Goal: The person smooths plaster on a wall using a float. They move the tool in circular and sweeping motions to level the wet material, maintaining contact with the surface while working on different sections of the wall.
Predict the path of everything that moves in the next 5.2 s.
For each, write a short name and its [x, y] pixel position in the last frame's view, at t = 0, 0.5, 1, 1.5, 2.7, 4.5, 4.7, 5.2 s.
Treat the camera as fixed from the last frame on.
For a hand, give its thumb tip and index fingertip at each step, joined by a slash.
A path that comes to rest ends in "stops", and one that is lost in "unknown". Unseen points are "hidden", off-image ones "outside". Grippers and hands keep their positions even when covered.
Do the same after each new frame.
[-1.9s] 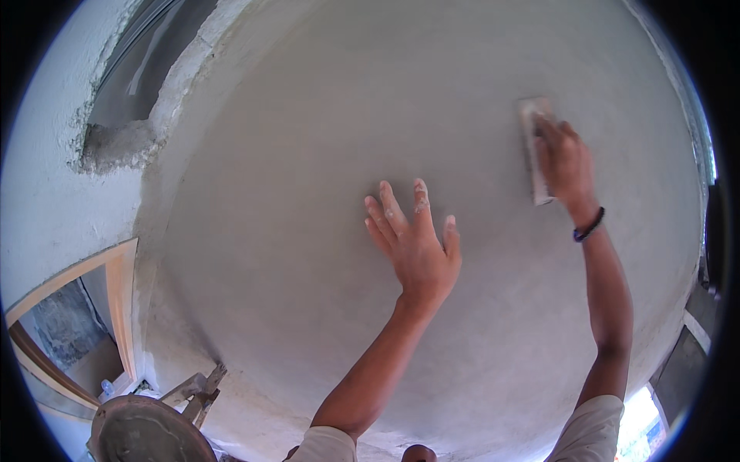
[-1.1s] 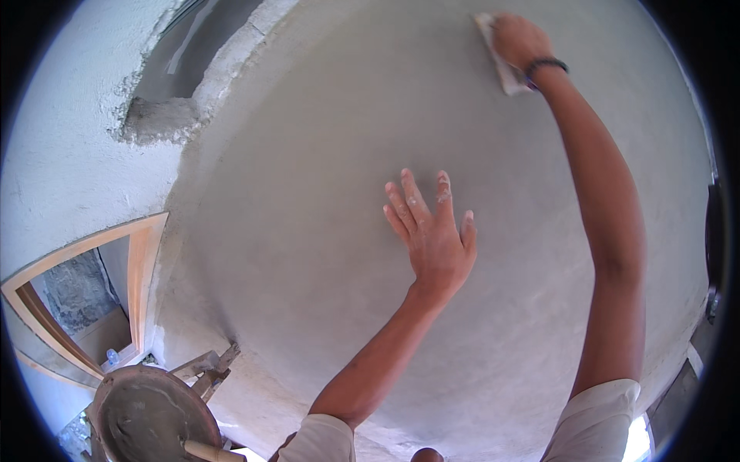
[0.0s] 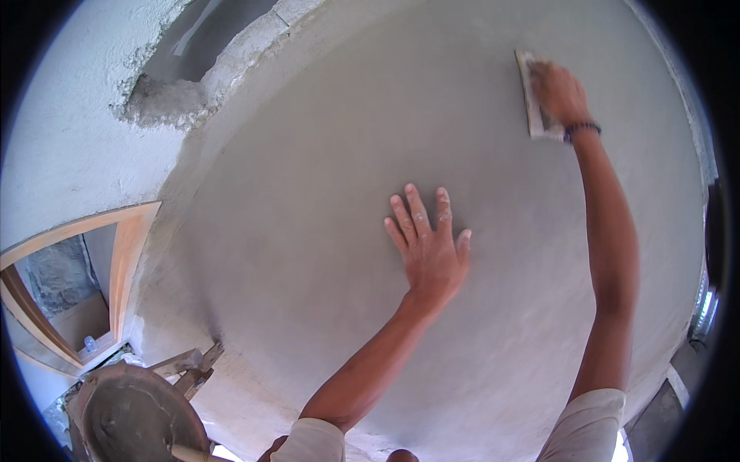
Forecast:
rectangular wooden plastering float: [540, 95] [522, 100] [560, 98] [467, 127] [542, 193] [554, 407] [507, 400] [485, 424]
left hand: [463, 235]/[439, 195] [448, 224]/[420, 186] [411, 204]/[379, 173] [399, 202]/[369, 175] [360, 194]/[321, 174] [485, 251]/[466, 208] [488, 256]/[474, 216] [513, 360]/[532, 330]
right hand: [533, 76]/[527, 64] [512, 77]/[505, 64] [550, 85]/[546, 68] [465, 118]/[453, 101] [546, 184]/[540, 163] [548, 410]/[558, 401] [510, 408]/[519, 394] [489, 426]/[497, 415]

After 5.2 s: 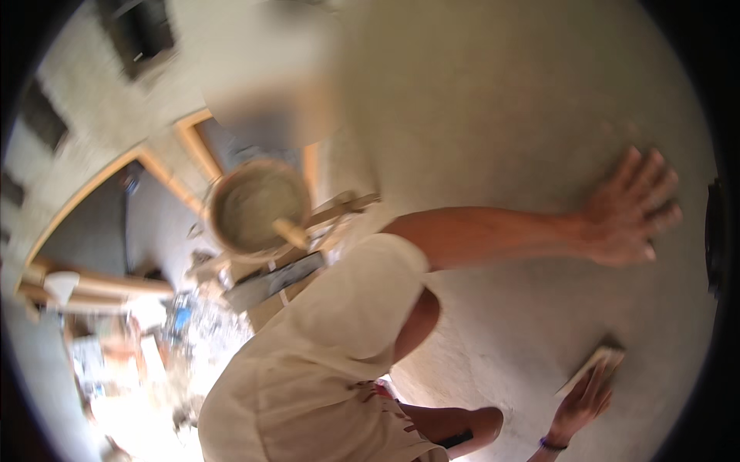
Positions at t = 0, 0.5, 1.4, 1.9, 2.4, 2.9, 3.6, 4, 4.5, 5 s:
rectangular wooden plastering float: [591, 373] [506, 399] [266, 229] [264, 240] [298, 218] [585, 293] [664, 361] hidden [655, 357] hidden
left hand: [654, 263]/[678, 212] [653, 352]/[679, 343] [215, 236]/[215, 229] [217, 234]/[220, 235] [211, 243]/[208, 226] [454, 143]/[452, 84] [681, 230]/[698, 183] [683, 224]/[697, 182] [665, 207]/[686, 186] [666, 205]/[685, 189]
right hand: [592, 380]/[610, 368] [517, 363]/[523, 344] [264, 212]/[263, 209] [260, 224]/[260, 222] [314, 209]/[302, 208] [591, 318]/[590, 278] [648, 381]/[675, 353] unknown

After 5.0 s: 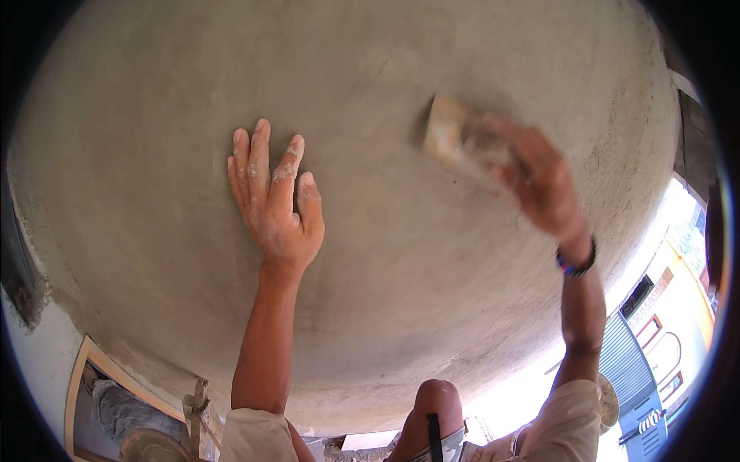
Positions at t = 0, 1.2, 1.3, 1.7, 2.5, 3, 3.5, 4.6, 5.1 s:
rectangular wooden plastering float: [472, 144] outside [387, 65] [462, 124] [441, 28] [473, 17] [485, 208] [547, 213] [472, 280]
left hand: [301, 175]/[300, 139] [245, 158]/[226, 129] [244, 160]/[226, 130] [243, 159]/[229, 129] [241, 158]/[232, 131] [237, 160]/[228, 132] [233, 164]/[224, 135] [234, 159]/[225, 131] [232, 164]/[220, 135]
right hand: [496, 167]/[491, 119] outside [432, 71]/[391, 26] [502, 133]/[468, 96] [469, 39]/outside [507, 45]/outside [507, 215]/[485, 204] [549, 235]/[562, 207] [490, 292]/[492, 258]

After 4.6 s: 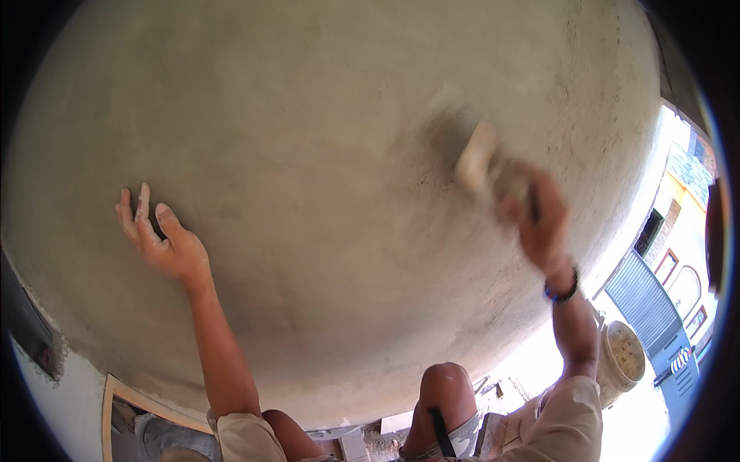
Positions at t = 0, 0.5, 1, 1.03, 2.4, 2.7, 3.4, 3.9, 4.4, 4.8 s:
rectangular wooden plastering float: [491, 173] [419, 263] [449, 265] [447, 275] [446, 215] [404, 204] [482, 129] [457, 201] [496, 189] [387, 195]
left hand: [156, 209]/[145, 187] [155, 214]/[143, 192] [155, 213]/[142, 192] [155, 213]/[142, 193] [227, 215]/[206, 187] [237, 228]/[215, 194] [278, 228]/[264, 198] [274, 231]/[259, 200] [280, 234]/[266, 202] [287, 233]/[278, 204]
right hand: [500, 199]/[510, 161] [446, 273]/[436, 236] [467, 272]/[465, 245] [464, 279]/[461, 254] [459, 218]/[444, 196] [429, 222]/[412, 199] [483, 148]/[473, 119] [466, 204]/[456, 181] [497, 185]/[494, 163] [414, 194]/[392, 174]

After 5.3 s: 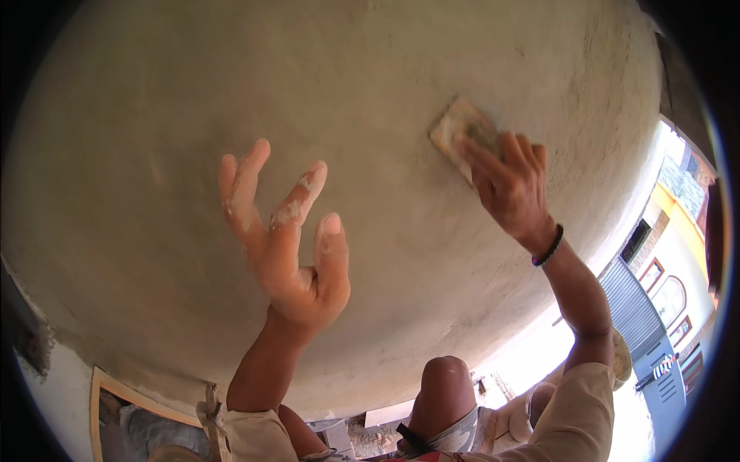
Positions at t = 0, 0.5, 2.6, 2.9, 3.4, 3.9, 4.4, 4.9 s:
rectangular wooden plastering float: [468, 142] [422, 138] [288, 64] outside [428, 94] [437, 123] [458, 76] [478, 87]
left hand: [328, 216]/[318, 177] [325, 216]/[321, 179] [256, 173]/[240, 136] [283, 168]/[261, 127] [349, 183]/[332, 130] [356, 203]/[339, 149] [348, 190]/[328, 130] [345, 194]/[327, 137]
right hand: [457, 163]/[441, 143] [430, 133]/[411, 112] [304, 44]/[274, 28] outside [437, 100]/[422, 74] [455, 127]/[432, 108] [457, 77]/[438, 51] [481, 86]/[474, 57]

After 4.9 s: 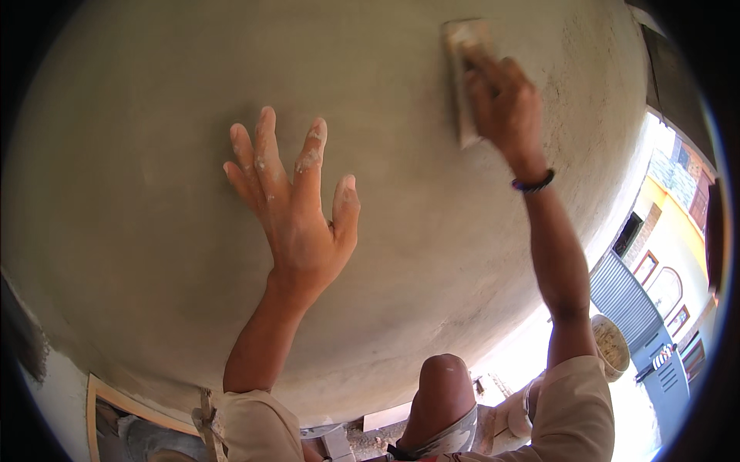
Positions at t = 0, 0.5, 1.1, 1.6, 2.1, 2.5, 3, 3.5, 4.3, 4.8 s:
rectangular wooden plastering float: [471, 81] [470, 162] [488, 107] [465, 193] [445, 172] [426, 233] [402, 213] [311, 173] [158, 109] [125, 97]
left hand: [341, 184]/[324, 128] [416, 208]/[421, 152] [409, 216]/[407, 161] [375, 211]/[371, 164] [301, 160]/[258, 108] [286, 171]/[254, 118] [266, 173]/[224, 118] [376, 237]/[356, 179] [167, 133]/[178, 86] [128, 94]/[133, 56]
right hand: [473, 80]/[466, 52] [478, 174]/[471, 152] [499, 59]/[493, 39] [463, 200]/[464, 179] [437, 190]/[433, 163] [429, 254]/[415, 231] [396, 224]/[390, 199] [347, 185]/[338, 139] [392, 267]/[376, 243] [368, 298]/[347, 285]

